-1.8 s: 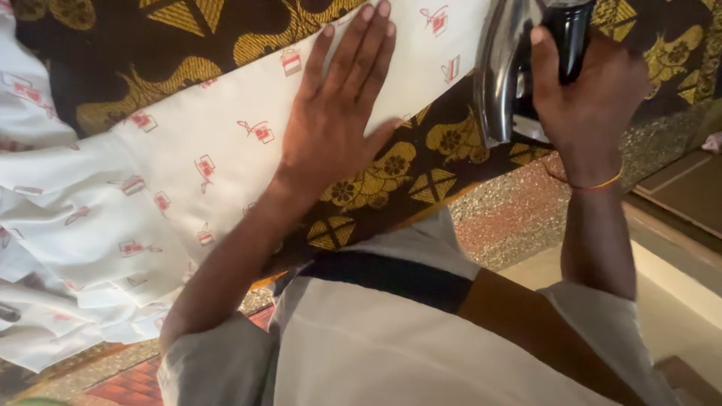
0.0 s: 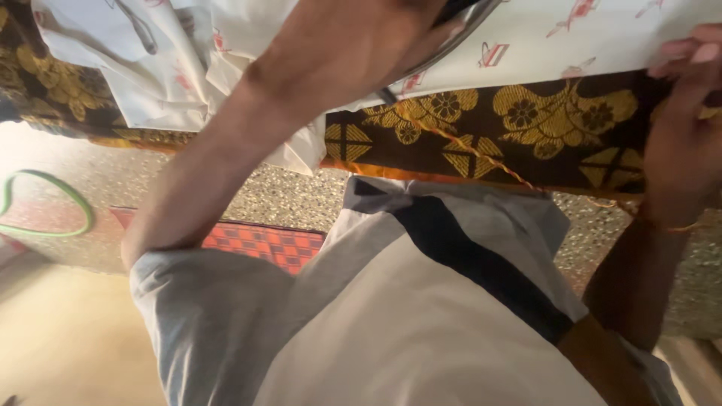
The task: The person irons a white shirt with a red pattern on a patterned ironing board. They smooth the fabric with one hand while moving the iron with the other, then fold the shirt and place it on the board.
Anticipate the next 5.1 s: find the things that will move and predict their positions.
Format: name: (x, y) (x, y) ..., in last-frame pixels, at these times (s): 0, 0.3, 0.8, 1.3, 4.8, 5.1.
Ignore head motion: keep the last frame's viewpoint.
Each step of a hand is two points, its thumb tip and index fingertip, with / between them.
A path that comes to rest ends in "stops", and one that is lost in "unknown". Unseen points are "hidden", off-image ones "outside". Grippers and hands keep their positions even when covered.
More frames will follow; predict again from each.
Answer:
steel iron with black handle: (446, 28) (454, 31) (455, 37) (540, 27) outside outside
left hand: (449, 30)/outside (435, 49)/outside (449, 67)/(460, 14) (512, 76)/(552, 17) (683, 16)/outside outside
right hand: (695, 72)/(668, 64) (684, 72)/(668, 72) (696, 47)/(701, 31) outside outside outside

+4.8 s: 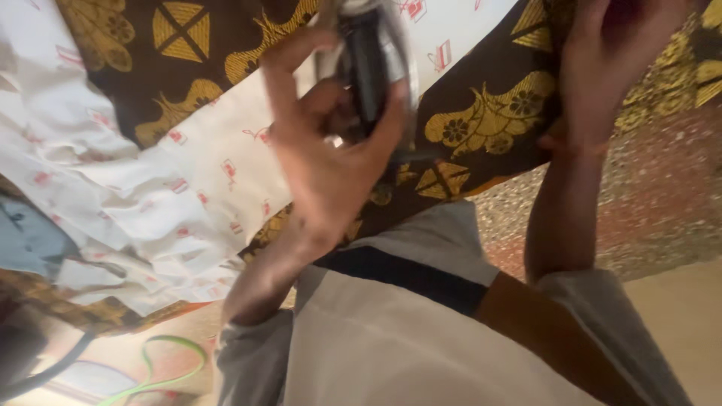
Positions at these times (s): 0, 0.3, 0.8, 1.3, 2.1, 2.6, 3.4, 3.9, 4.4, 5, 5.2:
steel iron with black handle: (370, 68) (445, 68) hidden hidden (498, 41) (497, 46) (437, 61) (386, 133) (324, 172) (296, 210) (327, 183)
white shirt with red pattern: (169, 192) (169, 192) (169, 192) (169, 192) (169, 231) (180, 231) (179, 241) (194, 231) (197, 230) (193, 201) (184, 211)
left hand: (392, 94)/(328, 41) (412, 56)/(397, 12) (323, 101)/(326, 93) (381, 174)/(378, 151) (271, 213)/(265, 207) (280, 213)/(271, 211) (289, 215)/(280, 212) (297, 222)/(292, 223) (302, 222)/(291, 221) (280, 234)/(276, 228) (280, 233)/(277, 229)
right hand: outside (459, 50)/(478, 23) unknown

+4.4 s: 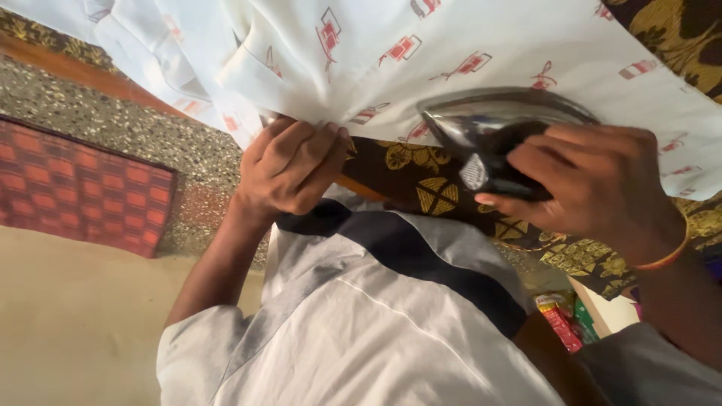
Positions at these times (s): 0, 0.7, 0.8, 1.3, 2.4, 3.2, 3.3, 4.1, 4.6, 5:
steel iron with black handle: (508, 138) (470, 152) (532, 156) outside outside outside outside outside outside hidden
white shirt with red pattern: (293, 51) outside outside outside outside outside outside outside outside outside
left hand: (337, 142)/(342, 134) (306, 134)/(323, 128) (319, 136)/(338, 132) (345, 105)/(377, 89) (210, 102)/(219, 64) unknown
right hand: (480, 201)/(526, 166) (428, 215)/(464, 176) (522, 199)/(545, 168) outside (615, 128)/(628, 112) (563, 147)/(579, 142) (561, 143)/(586, 143) (622, 129)/(639, 137) (589, 136)/(631, 138) (567, 134)/(638, 127)

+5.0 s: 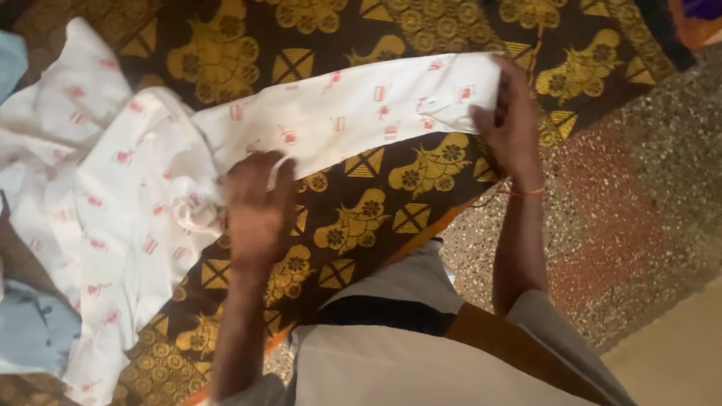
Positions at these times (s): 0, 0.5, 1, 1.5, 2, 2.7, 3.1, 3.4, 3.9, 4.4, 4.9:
left hand: (289, 166)/(291, 162) (438, 132)/(455, 100) (440, 138)/(460, 101) (406, 113)/(406, 98) (416, 89)/(406, 91) (430, 92)/(427, 84) (461, 96)/(467, 70) (463, 74)/(462, 64) (450, 104)/(466, 82) (411, 123)/(431, 81) (394, 144)/(410, 99)
right hand: (471, 107)/(492, 57) (486, 126)/(499, 106) (493, 97)/(506, 95) (490, 99)/(509, 95) (487, 98)/(506, 93) (484, 99)/(504, 91) (492, 98)/(510, 93) (492, 93)/(510, 92) (499, 88)/(535, 58) (481, 111)/(496, 91) (492, 103)/(487, 91)

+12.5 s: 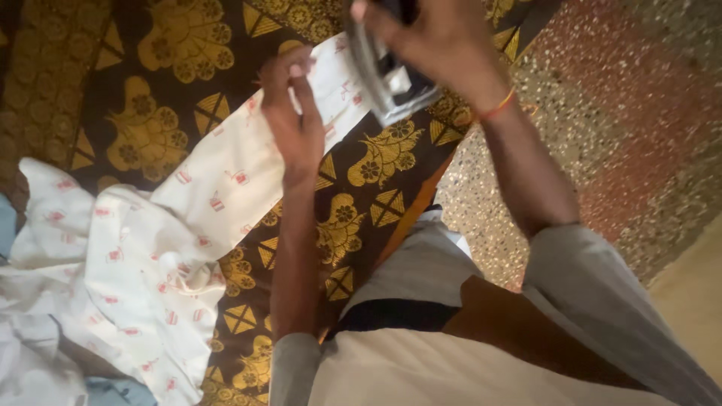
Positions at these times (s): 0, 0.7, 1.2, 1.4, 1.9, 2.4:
steel iron with black handle: (389, 56) (383, 83) (387, 73) (390, 69) (381, 69) (374, 65)
left hand: (296, 65)/(308, 51) (344, 69)/(350, 71) (378, 40)/outside (379, 37)/outside (366, 36)/(337, 6) (358, 34)/outside
right hand: (366, 27)/(376, 21) (368, 107)/(388, 98) (460, 31)/(459, 18) (421, 29)/(419, 15) (417, 51)/(414, 32) (413, 52)/(415, 29)

